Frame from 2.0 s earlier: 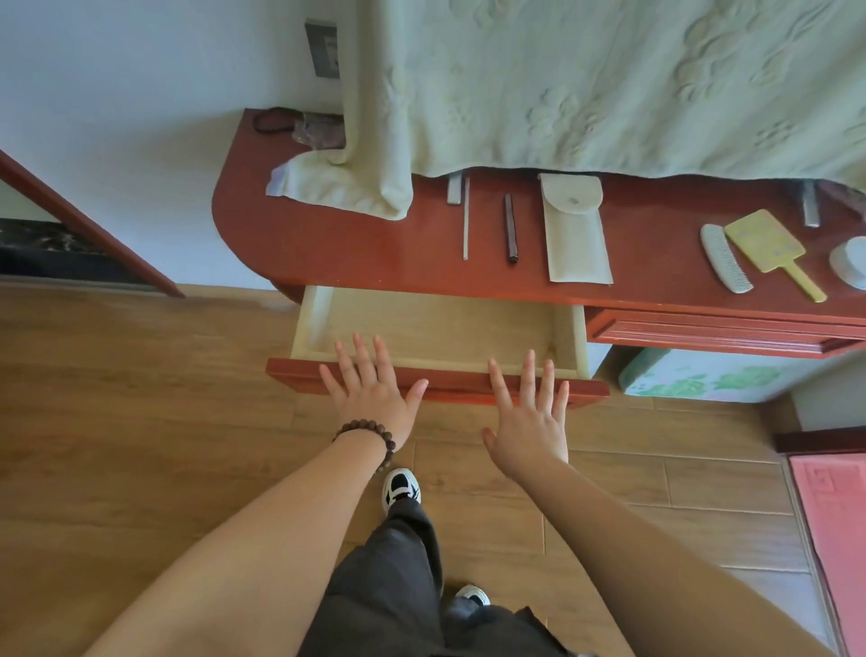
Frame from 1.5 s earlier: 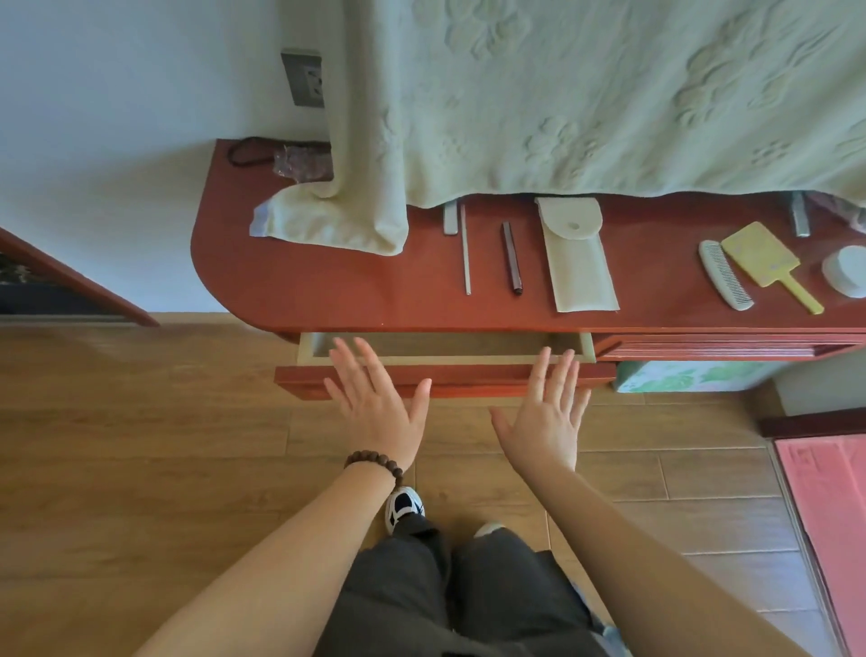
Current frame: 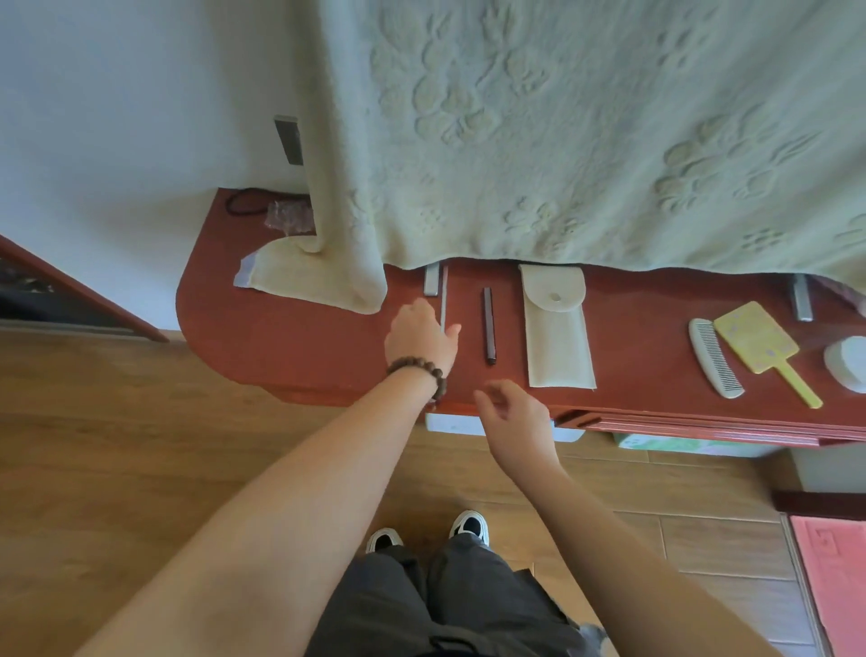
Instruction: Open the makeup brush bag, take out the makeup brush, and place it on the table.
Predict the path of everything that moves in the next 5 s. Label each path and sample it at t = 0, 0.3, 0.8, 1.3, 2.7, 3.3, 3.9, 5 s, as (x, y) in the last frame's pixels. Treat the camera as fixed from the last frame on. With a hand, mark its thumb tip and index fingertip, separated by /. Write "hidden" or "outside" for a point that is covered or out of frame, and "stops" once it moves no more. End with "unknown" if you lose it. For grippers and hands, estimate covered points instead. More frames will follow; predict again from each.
thin pale pink makeup pencil: (444, 298) (451, 305) (450, 319) (466, 336) (446, 330) (444, 330) (445, 323) (445, 323)
small pale pink cap: hidden hidden hidden (489, 292) (464, 334) (472, 326) stops
dark brown makeup pen: (489, 325) (489, 325) (489, 325) (489, 325) hidden (495, 322) (491, 304) (462, 364)
short dark brown pen cap: hidden hidden hidden hidden hidden hidden (499, 266) (551, 256)
left hand: (457, 319)/(429, 312) (442, 317)/(427, 317) (455, 328)/(429, 322) (475, 315)/(473, 327) (455, 321)/(447, 317) (448, 317)/(437, 316) (459, 304)/(452, 297) (471, 378)/(461, 365)
right hand: (480, 389)/(481, 382) (514, 367)/(508, 367) (487, 346)/(485, 343) (499, 273)/(491, 269) (464, 319)/(465, 312) (485, 305)/(500, 302) (489, 294)/(490, 290) (553, 244)/(543, 240)

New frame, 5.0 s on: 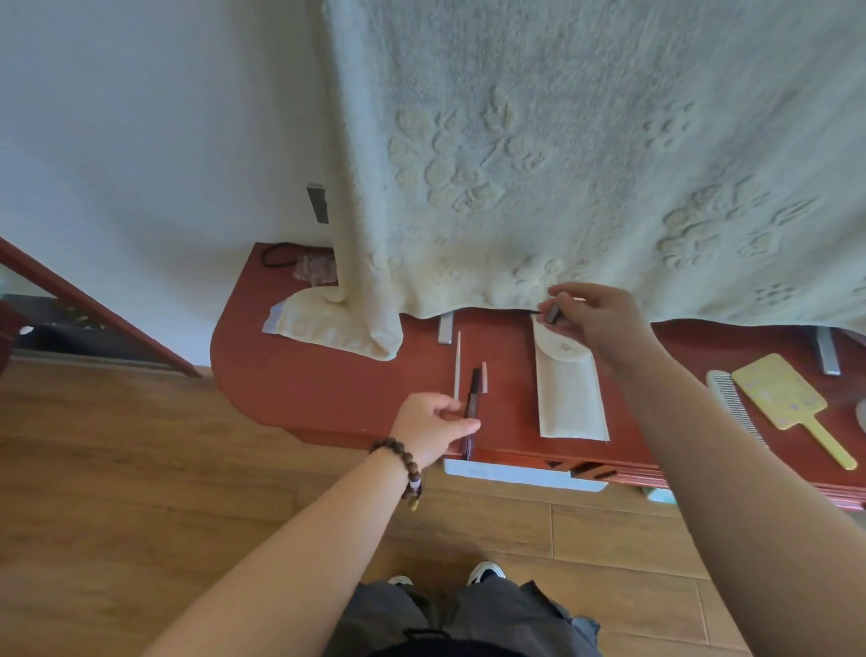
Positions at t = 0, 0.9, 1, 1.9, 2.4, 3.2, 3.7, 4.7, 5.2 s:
dark brown makeup pen: (471, 413) (501, 373) (500, 372) (518, 377) stops
short dark brown pen cap: (553, 313) (514, 377) (513, 378) (528, 382) stops
cream makeup brush bag: (568, 381) (568, 381) (568, 381) (571, 381) (622, 377) (683, 390) (688, 380) (626, 383) (568, 419)
makeup brush in clear sleeve: hidden hidden hidden hidden hidden hidden hidden (717, 302) (657, 296)
left hand: (479, 427)/(470, 413) (511, 393)/(493, 379) (511, 388)/(491, 375) (506, 389)/(498, 370) (640, 381)/(570, 356) (724, 376)/(688, 334) (723, 417)/(700, 350) (659, 405)/(629, 348) (595, 436)/(567, 389)
right hand: (559, 299)/(549, 296) (509, 387)/(511, 357) (508, 386)/(510, 357) (558, 390)/(597, 377) (629, 390)/(639, 372) (746, 351)/(727, 323) (746, 222)/(750, 238) (730, 242)/(733, 243) (652, 269)/(654, 274)

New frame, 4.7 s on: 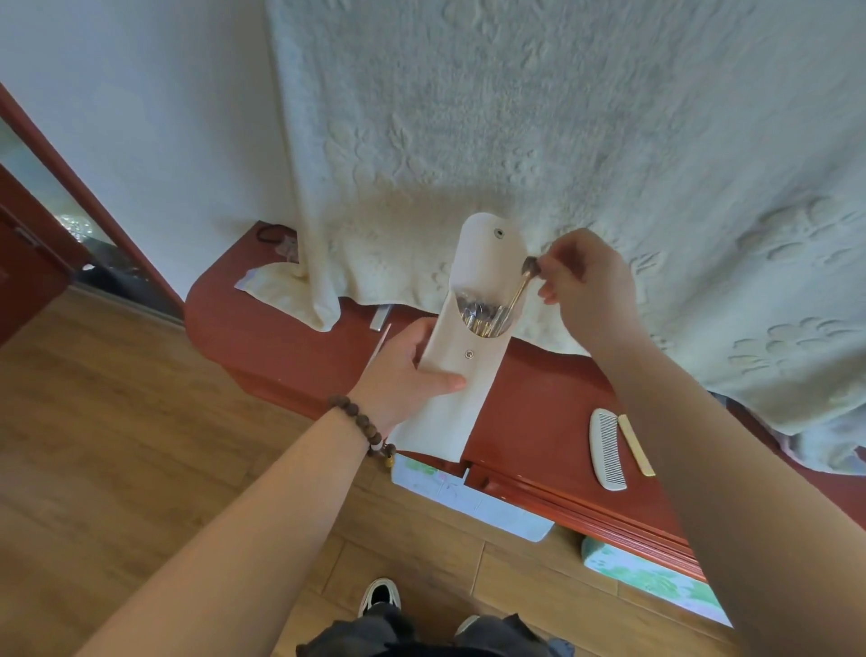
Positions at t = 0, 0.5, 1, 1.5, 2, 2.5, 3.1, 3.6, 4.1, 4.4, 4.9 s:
cream makeup brush bag: (460, 366) (419, 392) (343, 407) (350, 399) (396, 392) (399, 389) (405, 391) (407, 399) (360, 401) (359, 405) (390, 389)
makeup brush in clear sleeve: (514, 301) (498, 299) (454, 389) stops
slimmer makeup brush in clear sleeve: hidden hidden hidden hidden hidden (434, 337) (432, 321) (458, 304) (481, 388) (470, 390) (470, 389)
left hand: (465, 380)/(459, 332) (424, 404)/(416, 363) (352, 416)/(335, 385) (364, 410)/(347, 377) (401, 408)/(397, 364) (406, 405)/(402, 361) (412, 403)/(408, 362) (411, 412)/(407, 372) (371, 412)/(361, 379) (367, 416)/(358, 382) (396, 403)/(391, 366)
right hand: (543, 260)/(545, 261) (507, 280)/(509, 285) (452, 365)/(461, 371) (439, 333)/(456, 329) (420, 354)/(431, 331) (432, 331)/(433, 325) (440, 291)/(448, 286) (471, 278)/(481, 280) (487, 361)/(491, 362) (472, 367)/(481, 366) (459, 278)/(449, 290)

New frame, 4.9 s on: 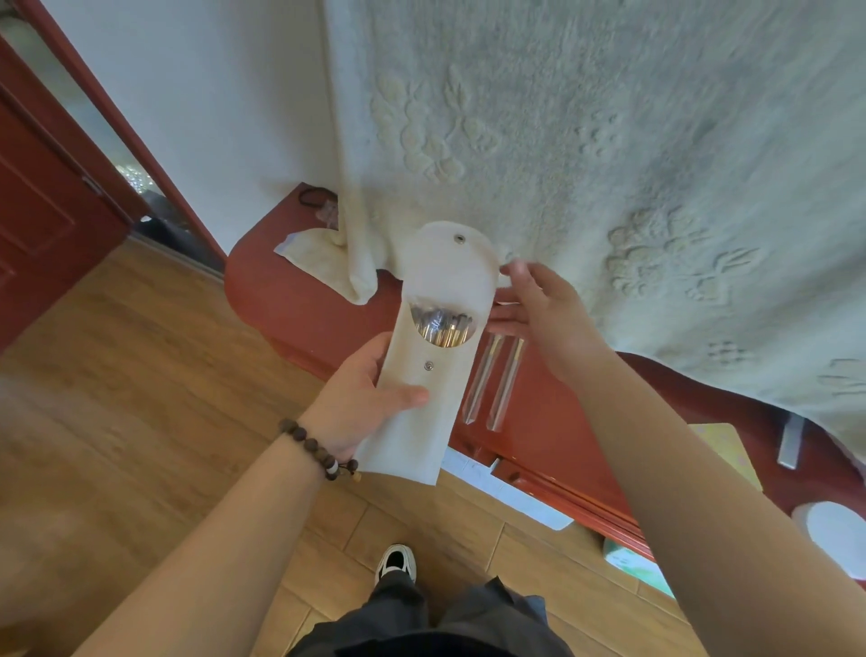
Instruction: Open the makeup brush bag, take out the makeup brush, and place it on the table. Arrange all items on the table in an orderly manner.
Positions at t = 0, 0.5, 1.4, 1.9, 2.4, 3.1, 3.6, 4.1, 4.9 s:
cream makeup brush bag: (422, 382) (478, 376) (532, 379) (543, 363) (552, 377) (550, 394) stops
round white powder compact: (832, 536) (832, 536) (832, 536) (832, 536) (832, 536) (832, 536) (832, 536) (831, 536) outside
left hand: (428, 396)/(425, 355) (490, 388)/(488, 344) (542, 361)/(559, 333) (544, 362)/(551, 326) (538, 370)/(529, 330) (492, 373)/(486, 335) (639, 426)/(636, 383) (827, 505)/(798, 455) outside
right hand: (508, 264)/(496, 275) (551, 265)/(538, 265) (585, 338)/(555, 313) (595, 355)/(633, 309) (564, 413)/(569, 416) (562, 421)/(572, 427) (764, 504)/(778, 499) (812, 562)/(854, 495) outside

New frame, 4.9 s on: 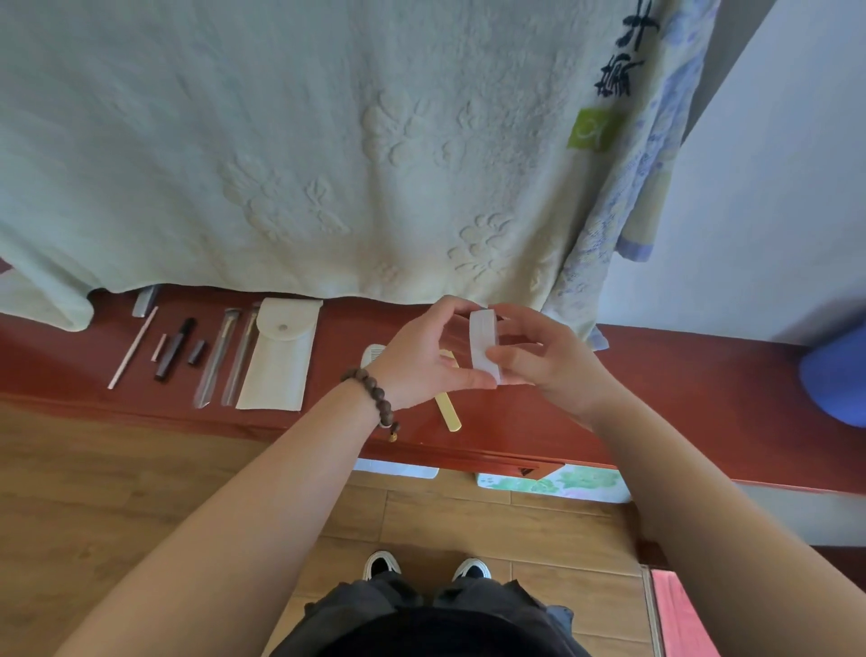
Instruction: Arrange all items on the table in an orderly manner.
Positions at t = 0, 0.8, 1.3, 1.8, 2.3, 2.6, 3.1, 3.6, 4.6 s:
round white powder compact: (484, 347) (487, 353) (488, 380) (493, 380) (492, 379) (493, 380) (493, 380) (489, 377) (468, 379)
yellow hand mirror: (445, 386) (445, 386) (445, 386) (445, 386) (445, 386) (426, 363) (429, 353) (420, 352) (420, 352)
white comb: (372, 356) (372, 356) (372, 356) (372, 356) (372, 356) (375, 379) (362, 365) (358, 359) (359, 356)
left hand: (500, 382)/(486, 312) (487, 396)/(477, 324) (456, 397)/(427, 353) (447, 395)/(425, 362) (435, 405)/(413, 367) (386, 419)/(372, 381) (360, 400)/(357, 360) stops
right hand: (487, 351)/(481, 312) (520, 271)/(505, 300) (486, 317)/(496, 342) (499, 321)/(511, 332) (476, 393)/(515, 373) (423, 419)/(422, 382) (379, 401)/(409, 368) (462, 383)/(518, 368) (379, 397)/(403, 360)

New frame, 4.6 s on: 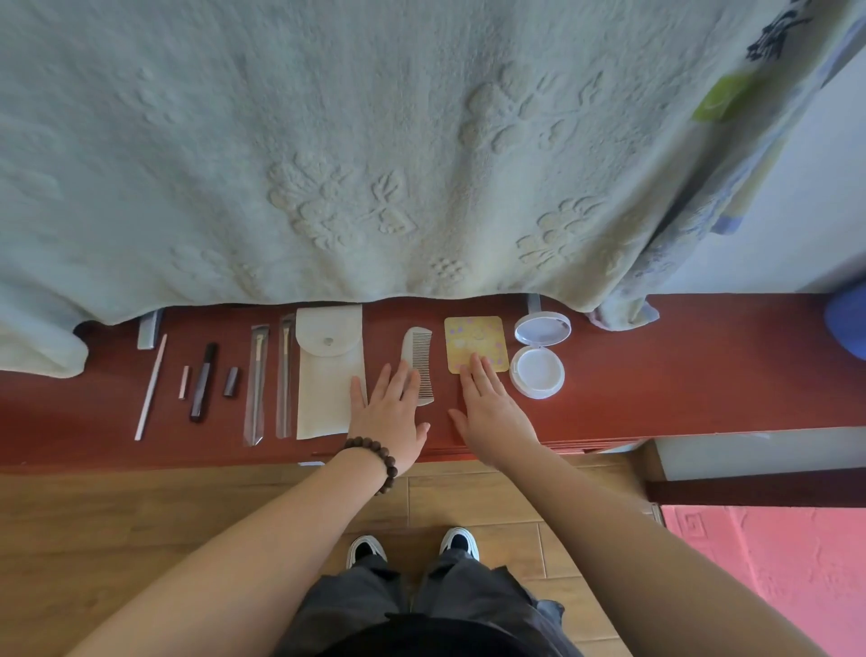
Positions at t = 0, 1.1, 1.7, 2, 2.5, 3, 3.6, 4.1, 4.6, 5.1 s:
dark brown makeup pen: (203, 382) (203, 382) (203, 382) (203, 382) (203, 382) (203, 382) (178, 382) (185, 375) (143, 375) (42, 365)
short dark brown pen cap: (231, 382) (231, 382) (231, 382) (231, 382) (231, 382) (226, 381) (251, 377) (265, 375) (260, 376) (252, 374)
cream makeup brush bag: (330, 371) (330, 371) (346, 365) (347, 370) (355, 369) stops
makeup brush in clear sleeve: (256, 385) (256, 385) (256, 385) (256, 385) (225, 374) (184, 374) (104, 348) stops
slimmer makeup brush in clear sleeve: (286, 377) (286, 377) (286, 377) (286, 377) (247, 366) (185, 380) (71, 347) stops
left hand: (429, 413)/(415, 362) (360, 414)/(340, 364) (180, 427)/(165, 379) (163, 439)/(150, 388) (174, 440)/(157, 392) (163, 423)/(154, 375) (197, 400)/(200, 349) (239, 409)/(243, 348) (235, 407)/(232, 347) (206, 407)/(191, 342)
right hand: (451, 402)/(466, 359) (383, 399)/(385, 357) (316, 419)/(330, 372) (297, 408)/(315, 363) (222, 426)/(252, 379) (206, 402)/(221, 355) (241, 386)/(238, 353) (257, 384)/(252, 351) (252, 386)/(246, 352) (236, 388)/(237, 345)

